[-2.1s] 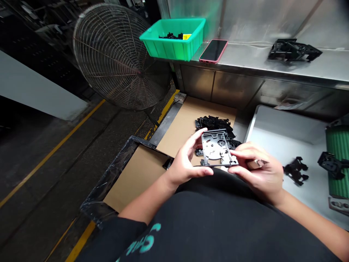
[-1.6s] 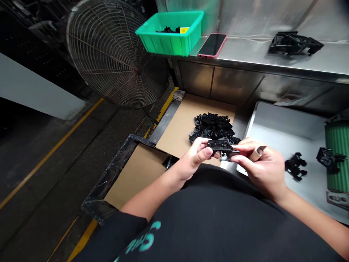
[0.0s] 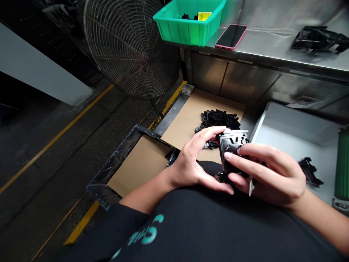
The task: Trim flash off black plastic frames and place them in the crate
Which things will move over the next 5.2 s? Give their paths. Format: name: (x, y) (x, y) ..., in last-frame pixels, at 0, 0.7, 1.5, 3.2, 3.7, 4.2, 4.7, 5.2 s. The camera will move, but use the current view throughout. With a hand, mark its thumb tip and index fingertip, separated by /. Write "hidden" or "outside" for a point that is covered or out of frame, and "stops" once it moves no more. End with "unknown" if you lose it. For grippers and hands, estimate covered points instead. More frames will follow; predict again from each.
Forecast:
black plastic frame: (234, 151) (230, 157) (196, 144) hidden hidden (167, 153) stops
small trimming knife: (251, 186) (258, 150) (214, 144) (191, 154) (191, 156) (208, 143) (211, 137) (213, 130)
left hand: (230, 202)/(227, 130) (222, 209)/(220, 130) (200, 159)/(197, 127) unknown
right hand: (230, 176)/(226, 161) (243, 150)/(237, 130) (200, 146)/(203, 135) (184, 152)/(187, 156) (184, 154)/(187, 159) (203, 142)/(206, 142) (199, 134)/(200, 132) (204, 133)/(204, 133)

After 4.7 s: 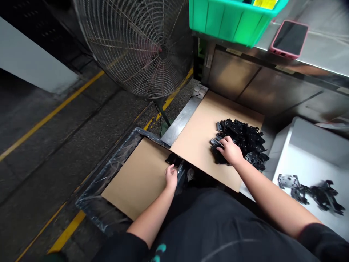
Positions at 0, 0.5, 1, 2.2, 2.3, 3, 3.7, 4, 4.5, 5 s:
black plastic frame: (219, 149) (231, 162) (272, 187) (309, 204) (310, 206) (339, 212) outside outside outside outside
small trimming knife: (238, 157) (244, 151) (279, 165) (320, 218) (320, 219) outside outside outside outside outside
left hand: (176, 167)/(174, 165) (219, 165)/(217, 158) (277, 189)/(268, 175) (332, 239)/(285, 163) (337, 245)/(286, 165) outside/(294, 163) outside outside outside outside
right hand: (218, 148)/(218, 145) (233, 153)/(231, 151) (264, 168)/(256, 164) (329, 224)/(330, 229) (330, 226)/(328, 232) (343, 233)/(345, 216) outside outside outside outside

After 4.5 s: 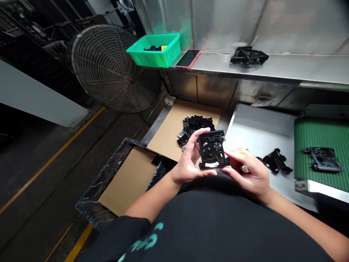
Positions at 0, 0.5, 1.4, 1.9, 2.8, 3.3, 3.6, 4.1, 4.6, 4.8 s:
black plastic frame: (213, 150) (237, 157) (255, 163) (261, 172) (256, 169) (216, 149) (190, 142) (158, 140) (143, 160) (149, 160)
small trimming knife: (245, 169) (275, 171) (293, 180) (306, 192) (287, 207) (247, 156) (217, 146) (166, 148) (168, 157) (169, 159)
left hand: (218, 177)/(206, 130) (237, 172)/(229, 142) (256, 181)/(244, 143) (257, 205)/(249, 146) (254, 213)/(248, 149) (214, 192)/(200, 130) (189, 182)/(174, 124) (154, 146)/(163, 132) (146, 157)/(143, 158) (149, 159)/(147, 159)
right hand: (224, 167)/(224, 151) (247, 172)/(250, 163) (264, 179)/(266, 169) (276, 193)/(280, 184) (258, 192)/(255, 180) (235, 161)/(228, 154) (205, 153)/(202, 150) (155, 156)/(159, 152) (161, 159)/(163, 161) (163, 160)/(165, 163)

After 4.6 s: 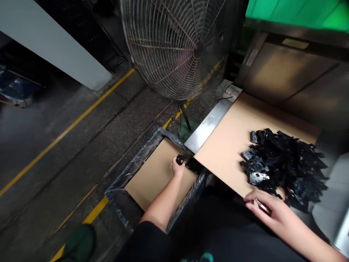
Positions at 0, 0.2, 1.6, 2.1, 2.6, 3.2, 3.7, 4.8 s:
black plastic frame: (256, 175) (256, 175) (245, 156) (272, 181) outside hidden hidden hidden
small trimming knife: (262, 207) (254, 203) hidden hidden hidden hidden hidden hidden
left hand: (184, 158)/(179, 156) (183, 157)/(180, 155) (185, 168)/(180, 165) unknown
right hand: (246, 203)/(244, 204) (241, 200)/(240, 202) (253, 173)/(241, 161) unknown

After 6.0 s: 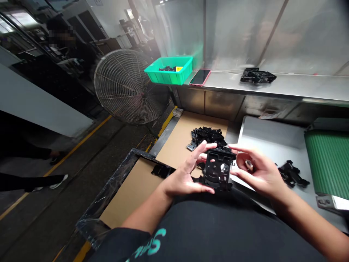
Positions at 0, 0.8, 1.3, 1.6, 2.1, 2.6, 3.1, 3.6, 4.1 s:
black plastic frame: (218, 170) (215, 156) (214, 157) (217, 156) (214, 155) (215, 159) (218, 164) (213, 166) (198, 165)
small trimming knife: (249, 165) (249, 175) (248, 173) (245, 164) (245, 168) (252, 172) (230, 187) (246, 176) (224, 163)
left hand: (214, 200)/(204, 143) (217, 183)/(199, 136) (213, 180)/(200, 136) (209, 159)/(206, 142) (212, 175)/(202, 137) (216, 192)/(198, 140) (222, 202)/(196, 142) (215, 210)/(180, 144) (195, 213)/(171, 147)
right hand: (230, 170)/(228, 149) (227, 174)/(227, 159) (224, 177)/(226, 165) (224, 166)/(227, 163) (224, 172)/(226, 163) (230, 175)/(228, 165) (221, 181)/(214, 165) (223, 180)/(226, 155) (210, 169)/(210, 142)

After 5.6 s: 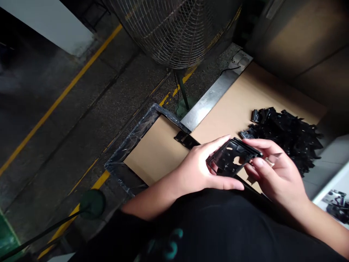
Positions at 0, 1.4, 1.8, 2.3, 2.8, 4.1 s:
black plastic frame: (233, 157) (172, 134) (170, 130) (172, 130) stops
black plastic frame: (248, 135) (248, 135) (248, 135) (248, 135) (244, 134) outside
small trimming knife: hidden (252, 168) (243, 162) (248, 154) hidden outside
left hand: (247, 190)/(235, 137) (176, 138)/(172, 127) (172, 134)/(169, 126) (175, 133)/(170, 126) (187, 146)/(187, 143) outside

